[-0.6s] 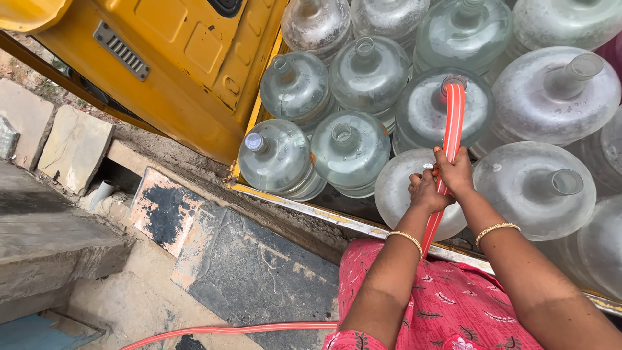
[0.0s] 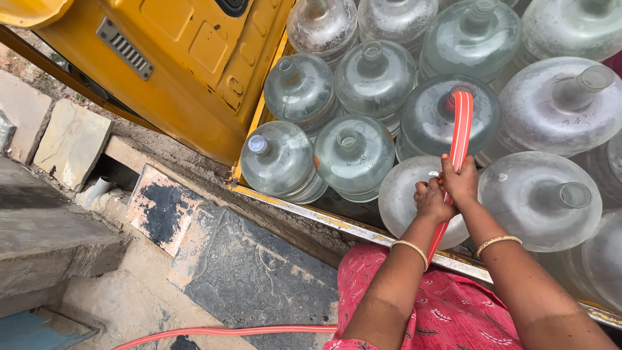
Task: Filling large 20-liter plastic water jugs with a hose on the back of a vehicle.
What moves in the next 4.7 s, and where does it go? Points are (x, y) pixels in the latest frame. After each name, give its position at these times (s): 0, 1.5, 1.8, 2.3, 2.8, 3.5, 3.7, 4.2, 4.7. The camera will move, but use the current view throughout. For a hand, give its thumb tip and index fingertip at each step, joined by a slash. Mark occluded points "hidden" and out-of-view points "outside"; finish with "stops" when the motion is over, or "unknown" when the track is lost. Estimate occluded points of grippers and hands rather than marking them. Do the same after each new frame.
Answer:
orange-red hose with white stripes: (458, 156) (402, 261) (407, 257) (411, 243) (410, 240) (414, 238) (413, 238) (409, 235) (407, 239)
left hand: (466, 211)/(436, 180) (418, 314)/(409, 299) (423, 304)/(412, 288) (422, 300)/(412, 285) (423, 293)/(415, 283) (424, 290)/(416, 274) (421, 291)/(415, 279) (416, 288)/(411, 276) (414, 295)/(409, 285)
right hand: (442, 157)/(453, 166) (388, 259)/(401, 266) (394, 255)/(404, 261) (398, 244)/(409, 250) (398, 238)/(409, 243) (400, 237)/(409, 243) (399, 237)/(410, 243) (397, 233)/(407, 240) (394, 238)/(404, 244)

